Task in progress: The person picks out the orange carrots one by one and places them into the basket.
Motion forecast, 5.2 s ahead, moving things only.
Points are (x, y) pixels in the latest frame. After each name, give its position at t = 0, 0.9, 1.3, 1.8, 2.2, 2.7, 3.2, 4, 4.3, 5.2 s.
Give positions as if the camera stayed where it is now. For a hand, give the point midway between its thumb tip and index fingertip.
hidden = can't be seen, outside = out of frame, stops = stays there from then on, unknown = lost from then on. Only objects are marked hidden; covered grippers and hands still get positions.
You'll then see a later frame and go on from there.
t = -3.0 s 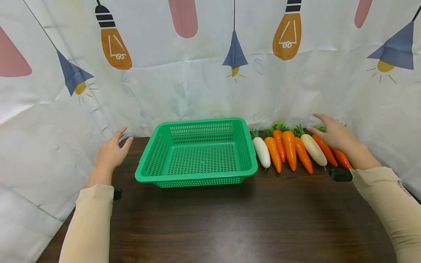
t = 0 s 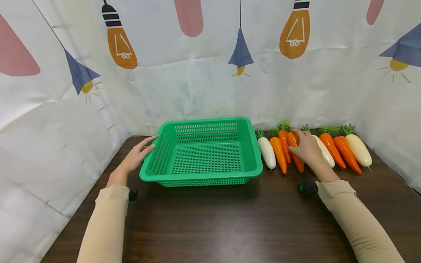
orange toy carrot: (296, 150) (299, 148) (302, 147) (303, 142) (301, 141) (300, 137) (293, 132) (275, 127) (263, 126) (238, 129)
right hand: (286, 139) (290, 135) (294, 133) (297, 127) (295, 126) (293, 120) (285, 115) (266, 110) (256, 110) (230, 114)

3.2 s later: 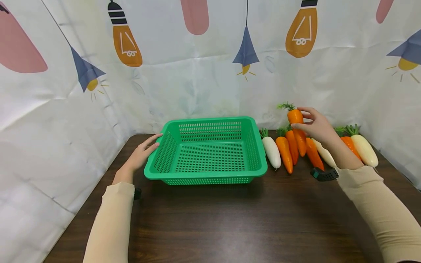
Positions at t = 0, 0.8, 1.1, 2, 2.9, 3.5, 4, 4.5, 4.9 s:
orange toy carrot: (299, 131) (280, 126) (268, 126) (242, 128) (218, 130) (210, 131) (203, 133) (196, 135) (194, 136)
right hand: (290, 114) (271, 109) (261, 109) (235, 113) (211, 115) (202, 116) (194, 118) (186, 120) (184, 122)

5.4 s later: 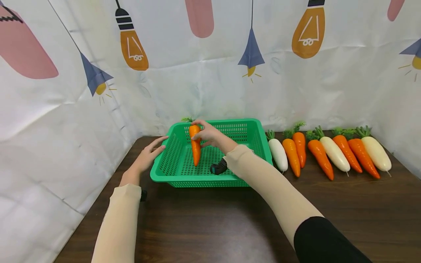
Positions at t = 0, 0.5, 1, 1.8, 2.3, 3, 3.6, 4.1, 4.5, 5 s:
orange toy carrot: (196, 145) (197, 149) (195, 151) (195, 156) (191, 159) stops
right hand: (184, 131) (185, 137) (183, 140) (184, 144) (184, 148) (184, 148) (185, 143) (190, 138) (204, 137) (222, 134)

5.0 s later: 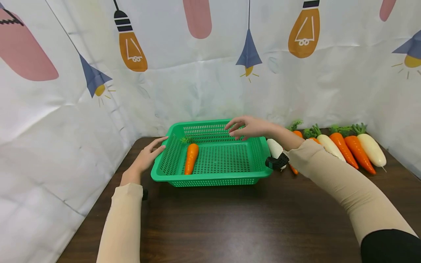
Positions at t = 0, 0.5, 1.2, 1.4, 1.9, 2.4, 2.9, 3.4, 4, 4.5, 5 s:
dark orange toy carrot: (316, 142) (316, 142) (316, 142) (316, 142) (316, 142) (316, 142) (316, 142) (313, 155) stops
right hand: (221, 133) (244, 125) (276, 125) (282, 126) (301, 133) (309, 139) (311, 143) (308, 146) (306, 145) (306, 144) (308, 142)

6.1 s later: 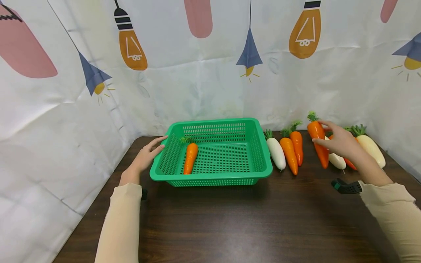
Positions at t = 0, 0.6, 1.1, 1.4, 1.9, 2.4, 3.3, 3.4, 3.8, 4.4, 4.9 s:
dark orange toy carrot: (320, 143) (310, 139) (296, 139) (286, 139) (274, 139) (263, 138) (248, 135) (245, 135) (239, 132) (232, 130) (226, 129)
right hand: (313, 130) (302, 125) (290, 124) (279, 123) (267, 124) (257, 123) (241, 122) (239, 122) (233, 118) (225, 116) (219, 116)

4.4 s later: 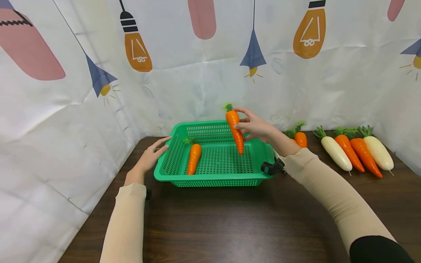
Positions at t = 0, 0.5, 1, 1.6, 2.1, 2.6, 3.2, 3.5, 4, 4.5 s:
dark orange toy carrot: (236, 131) (230, 130) (224, 131) (216, 136) (212, 139) (209, 142) (209, 151) (210, 152) (208, 156) (209, 156)
right hand: (228, 116) (222, 116) (215, 118) (207, 124) (201, 126) (199, 130) (197, 141) (198, 142) (197, 148) (199, 148)

